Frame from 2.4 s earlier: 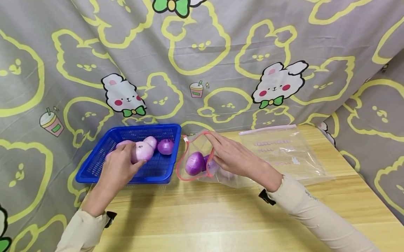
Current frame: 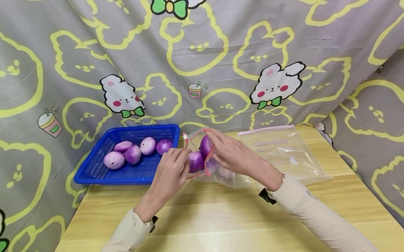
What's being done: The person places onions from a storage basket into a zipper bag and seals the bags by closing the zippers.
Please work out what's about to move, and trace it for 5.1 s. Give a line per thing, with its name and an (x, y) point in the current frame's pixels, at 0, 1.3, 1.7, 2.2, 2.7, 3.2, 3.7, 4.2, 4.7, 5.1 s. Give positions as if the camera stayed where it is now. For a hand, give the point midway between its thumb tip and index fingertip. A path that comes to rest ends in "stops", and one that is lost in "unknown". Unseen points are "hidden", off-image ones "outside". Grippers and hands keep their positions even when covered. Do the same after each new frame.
dark purple onion: (164, 147) (164, 147) (167, 149) (166, 152) (166, 146) (162, 139) (166, 142) (181, 151) (198, 158) (202, 152)
left hand: (190, 158) (162, 146) (168, 149) (166, 153) (165, 145) (161, 139) (166, 145) (179, 156) (195, 163) (197, 159)

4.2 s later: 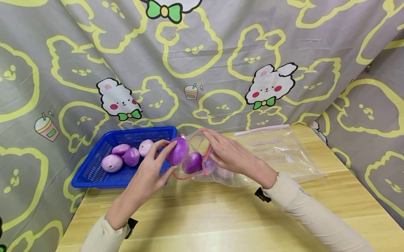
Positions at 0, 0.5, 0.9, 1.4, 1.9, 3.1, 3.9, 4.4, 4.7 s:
dark purple onion: (177, 150) (194, 157) (198, 152) (203, 148) stops
whitish purple onion: (146, 148) (146, 148) (146, 148) (146, 148) (146, 148) (148, 147) (151, 150) (151, 155) (153, 150)
left hand: (176, 156) (192, 163) (194, 159) (195, 160) (173, 154) (151, 147) (150, 151) (149, 153) (152, 148)

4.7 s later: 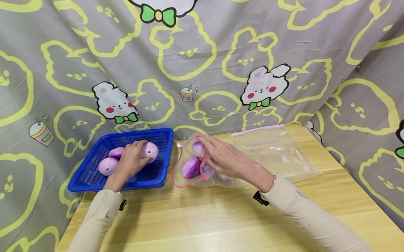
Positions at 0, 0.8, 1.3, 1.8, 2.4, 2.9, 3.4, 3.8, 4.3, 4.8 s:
clear bag with red zipper: (207, 164) (207, 162) (209, 164) (209, 166) (206, 166) (206, 161) (192, 155) (189, 154) (192, 158) (190, 168)
whitish purple onion: (149, 152) (172, 153) (192, 157) (195, 160) hidden hidden hidden hidden hidden hidden
left hand: (148, 150) (170, 154) (193, 162) (182, 153) (182, 151) (168, 140) (152, 135) (147, 137) (153, 142) (159, 148)
right hand: (203, 148) (202, 146) (198, 149) (199, 152) (211, 152) (230, 173) (227, 150) (222, 148) (227, 127) (165, 149)

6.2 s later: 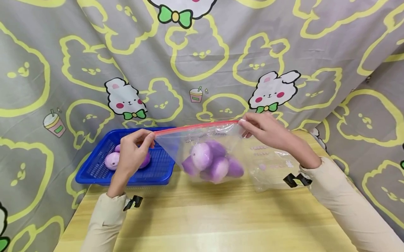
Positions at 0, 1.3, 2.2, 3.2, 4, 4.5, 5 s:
clear bag with red zipper: (205, 151) (214, 159) (207, 155) stops
clear bag with pale pink zipper: (278, 161) (273, 160) (248, 184) (231, 161) (246, 166) (244, 170) (240, 162)
purple onion: (145, 160) (145, 160) (145, 160) (145, 160) (145, 160) (143, 157) (154, 145)
left hand: (154, 137) (213, 150) (223, 174) (208, 179) (168, 152) (146, 153) (156, 144)
right hand: (241, 127) (262, 152) (226, 166) (255, 158) (249, 154) (242, 155) (239, 153)

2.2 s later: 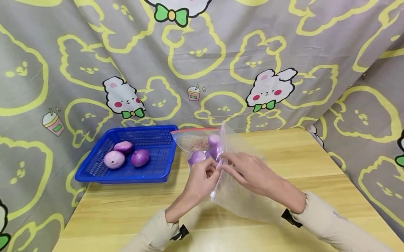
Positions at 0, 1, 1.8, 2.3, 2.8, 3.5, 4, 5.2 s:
clear bag with pale pink zipper: (243, 181) (227, 158) (241, 163) (240, 167) (236, 159) (234, 159) (239, 160) (235, 160)
purple onion: (140, 157) (140, 157) (140, 157) (141, 155) (152, 143) (219, 150) (243, 162) (243, 162)
left hand: (220, 171) (205, 177) (165, 150) (145, 151) (154, 142) (220, 151) (225, 157) (182, 147)
right hand: (223, 163) (251, 155) (245, 151) (238, 152) (236, 150) (235, 150) (247, 148) (246, 142)

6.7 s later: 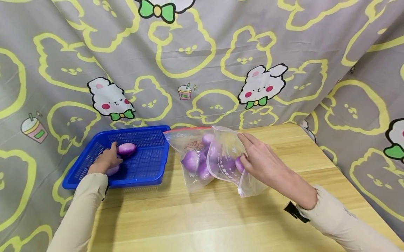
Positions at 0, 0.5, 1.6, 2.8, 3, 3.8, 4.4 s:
clear bag with pale pink zipper: (234, 162) (235, 162) (237, 163) (235, 163) (235, 163) (238, 166) (248, 175)
pale purple onion: (111, 167) (132, 151) (223, 164) (235, 170) stops
flat purple onion: (127, 149) (127, 149) (127, 149) (133, 151) (130, 153) (218, 152) (239, 168)
left hand: (117, 153) (138, 146) (229, 165) (133, 153) (129, 153) (216, 154) (224, 147)
right hand: (242, 143) (242, 143) (243, 143) (244, 144) (245, 145) (245, 146) (250, 151)

